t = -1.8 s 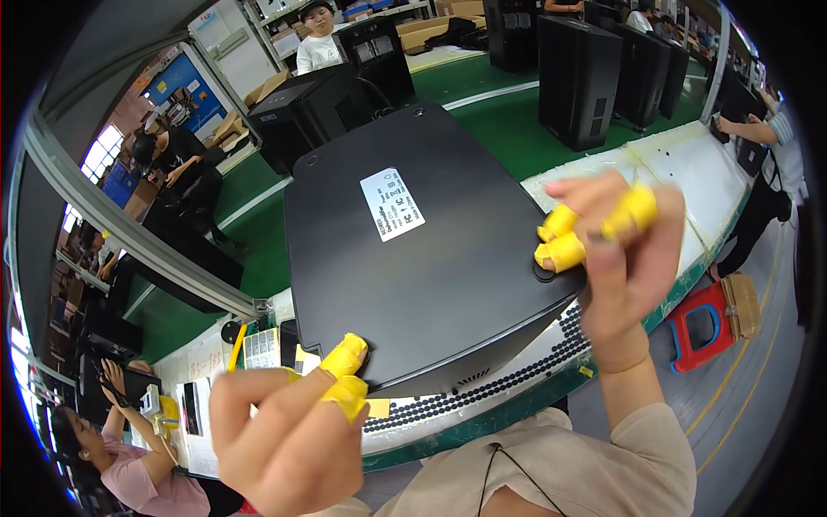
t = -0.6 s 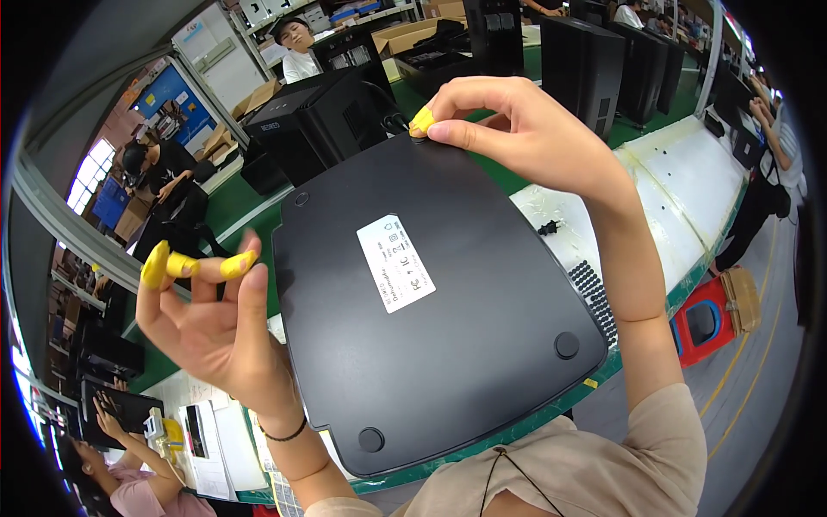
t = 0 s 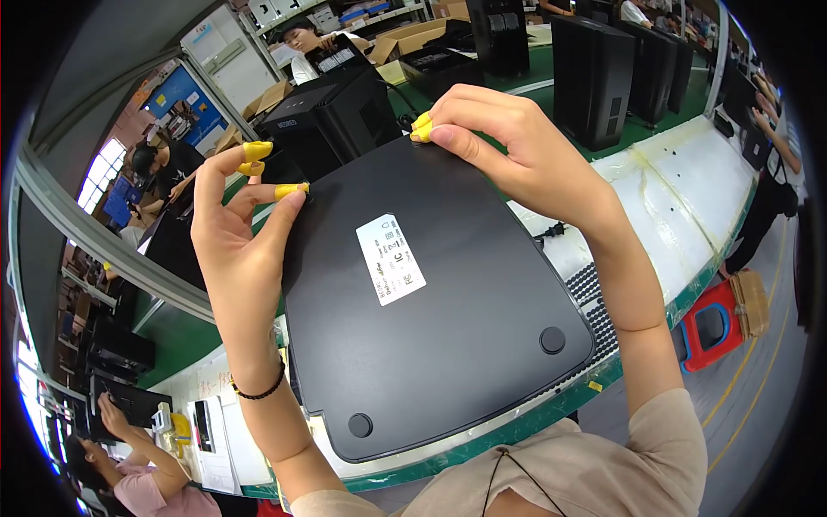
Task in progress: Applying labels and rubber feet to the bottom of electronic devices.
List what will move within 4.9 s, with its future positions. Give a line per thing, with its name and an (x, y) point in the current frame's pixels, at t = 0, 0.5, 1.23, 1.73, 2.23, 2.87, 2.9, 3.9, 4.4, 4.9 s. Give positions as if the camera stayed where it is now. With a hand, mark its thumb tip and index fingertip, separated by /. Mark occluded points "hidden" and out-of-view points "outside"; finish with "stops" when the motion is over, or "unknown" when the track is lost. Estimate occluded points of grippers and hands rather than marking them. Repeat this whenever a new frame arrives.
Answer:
black electronic device: (433, 300) (445, 303) (424, 303) (446, 293) (219, 342) (243, 203) (246, 200) (337, 130) stops
black electronic device: (329, 123) (329, 123) (329, 123) (329, 123) (329, 123) (329, 123) (329, 123) (395, 131) (399, 121) (448, 149)
round black rubber foot: (421, 141) (421, 143) (430, 133) (436, 128) hidden hidden hidden hidden hidden hidden
round black rubber foot: (304, 193) (305, 200) (308, 198) (328, 185) hidden hidden hidden hidden hidden hidden
left hand: (295, 194)/(256, 149) (289, 208)/(267, 156) (219, 305)/(174, 272) (527, 430)/(550, 405) (438, 331)/(434, 305) (344, 250)/(357, 227) (344, 248)/(358, 226) (373, 174)/(363, 162) (343, 105)/(313, 111) (384, 140)/(350, 117)
right hand: (439, 137)/(439, 134) (442, 139)/(442, 136) (405, 136)/(365, 103) (554, 269)/(555, 194) (240, 241)/(243, 174) (269, 177)/(273, 155) (270, 169)/(274, 150) (407, 50)/(420, 50) (488, 84)/(486, 71) (556, 186)/(526, 213)

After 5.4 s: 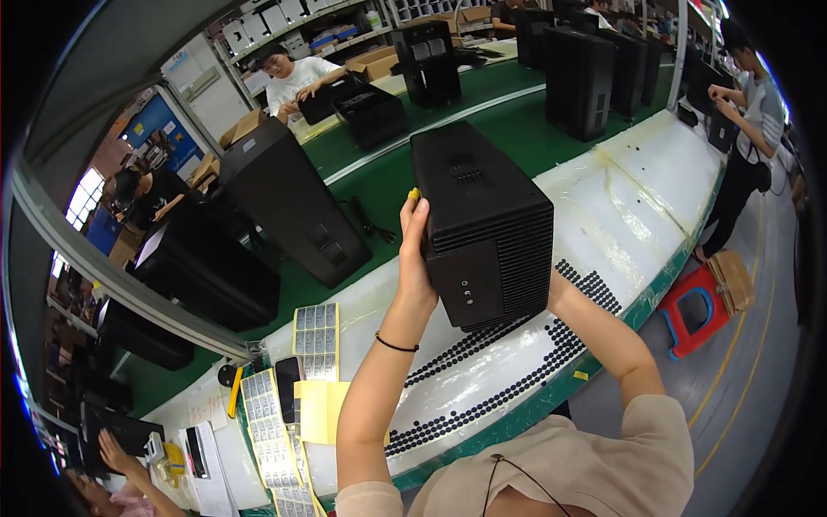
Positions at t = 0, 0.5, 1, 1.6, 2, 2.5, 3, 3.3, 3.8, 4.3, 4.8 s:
black electronic device: (481, 226) (426, 191) (448, 208) stops
round black rubber foot: hidden hidden hidden hidden hidden hidden (566, 239) (547, 152) (517, 165) (516, 170) (513, 174)
round black rubber foot: hidden hidden hidden hidden hidden hidden hidden hidden (511, 154) (545, 141) (545, 145)
left hand: (416, 203)/(429, 190) (451, 235)/(357, 191) (479, 306)/(392, 275) (528, 381)/(525, 347) (543, 353)/(545, 322) (539, 328)/(555, 307) (546, 323)/(551, 314) (552, 319)/(548, 318) (553, 321)/(550, 317) (529, 325)/(530, 323) (380, 209)/(372, 198)
right hand: (512, 223)/(474, 236) (484, 157)/(455, 162) (484, 163)/(471, 162) (553, 224)/(551, 223) (571, 302)/(569, 296) (567, 303)/(566, 297) (570, 245)/(572, 238) (549, 166)/(553, 146) (521, 158)/(523, 141) (543, 144)/(550, 127) (545, 148)/(549, 132)

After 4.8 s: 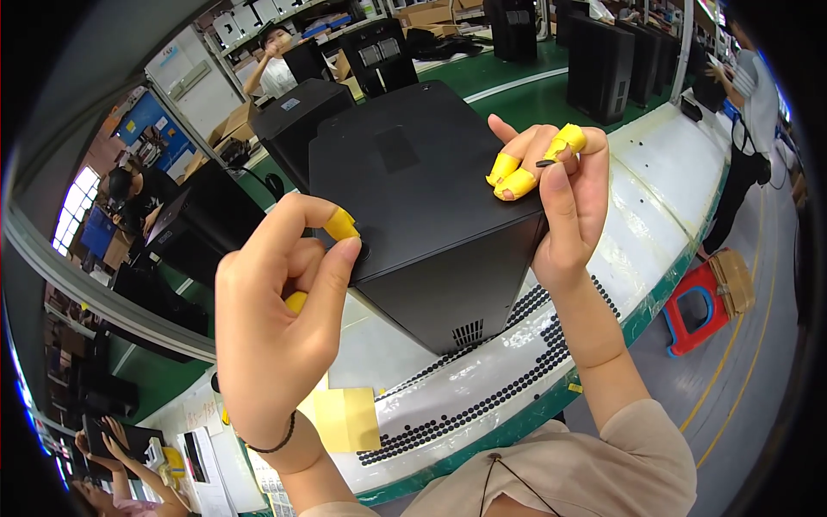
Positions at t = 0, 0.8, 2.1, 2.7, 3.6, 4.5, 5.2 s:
yellow-backed label sheet: (342, 420) (342, 420) (342, 420) (342, 420) (338, 412) (390, 413) (464, 317)
silver product label: hidden hidden hidden hidden hidden (385, 405) (482, 146)
round black rubber foot: (504, 196) (511, 195) (511, 195) (511, 195) (511, 195) (511, 195) (584, 344)
round black rubber foot: (545, 163) (425, 84) (427, 88) hidden hidden hidden hidden
round black rubber foot: hidden (276, 252) (329, 117) hidden hidden hidden hidden
left hand: (346, 242)/(336, 229) (293, 249)/(257, 209) (330, 116)/(324, 88) (267, 315)/(258, 292) (323, 430)/(290, 417) (368, 414)/(369, 393) (400, 336)/(395, 289)
right hand: (545, 167)/(551, 146) (423, 78)/(434, 76) (449, 86)/(442, 84) (572, 98)/(560, 58) (353, 412)/(340, 401) (410, 387)/(402, 384) (531, 118)/(522, 90)

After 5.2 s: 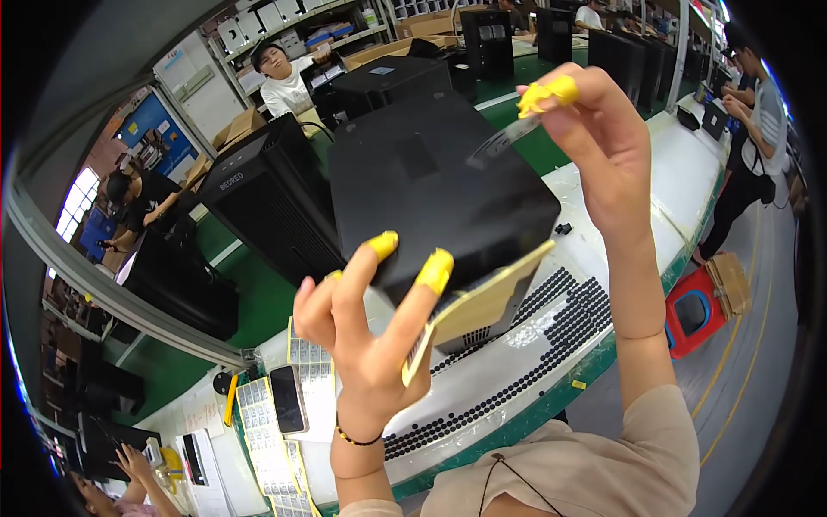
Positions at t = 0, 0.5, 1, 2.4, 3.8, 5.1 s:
black electronic device: (442, 213) (473, 311) (476, 313) (476, 308) (425, 199) (503, 326)
yellow-backed label sheet: (478, 308) (561, 473) (560, 477) (563, 475) (459, 309) (573, 488)
silver product label: (504, 142) (504, 317) (498, 323) (497, 314) (416, 151) (539, 346)
silver product label: hidden hidden hidden hidden (430, 283) (617, 84)
round black rubber foot: (597, 326) (613, 397) (612, 399) (617, 395) hidden hidden
round black rubber foot: hidden (519, 131) (521, 133) (524, 130) hidden (555, 164)
round black rubber foot: hidden (358, 193) (359, 194) (361, 189) hidden (409, 219)
left hand: (424, 319)/(418, 276) (469, 480)/(481, 461) (459, 478)/(468, 452) (457, 469)/(466, 448) (425, 286)/(420, 245) (545, 490)/(540, 481)
right hand: (545, 120)/(538, 96) (503, 267)/(451, 188) (500, 279)/(456, 207) (489, 274)/(448, 230) (450, 266)/(433, 258) (613, 258)/(628, 128)

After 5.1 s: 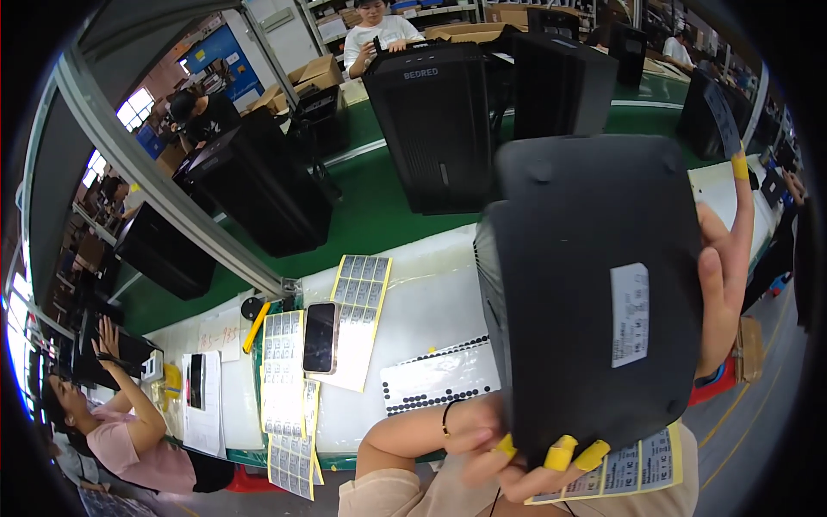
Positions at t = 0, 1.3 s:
black electronic device: (588, 297) (319, 154)
yellow-backed label sheet: (614, 470) (410, 254)
silver product label: (629, 314) (299, 109)
silver product label: (721, 119) (350, 47)
left hand: (594, 465)/(600, 450) (394, 224)/(404, 202)
right hand: (704, 247)/(717, 157) (323, 96)/(350, 52)

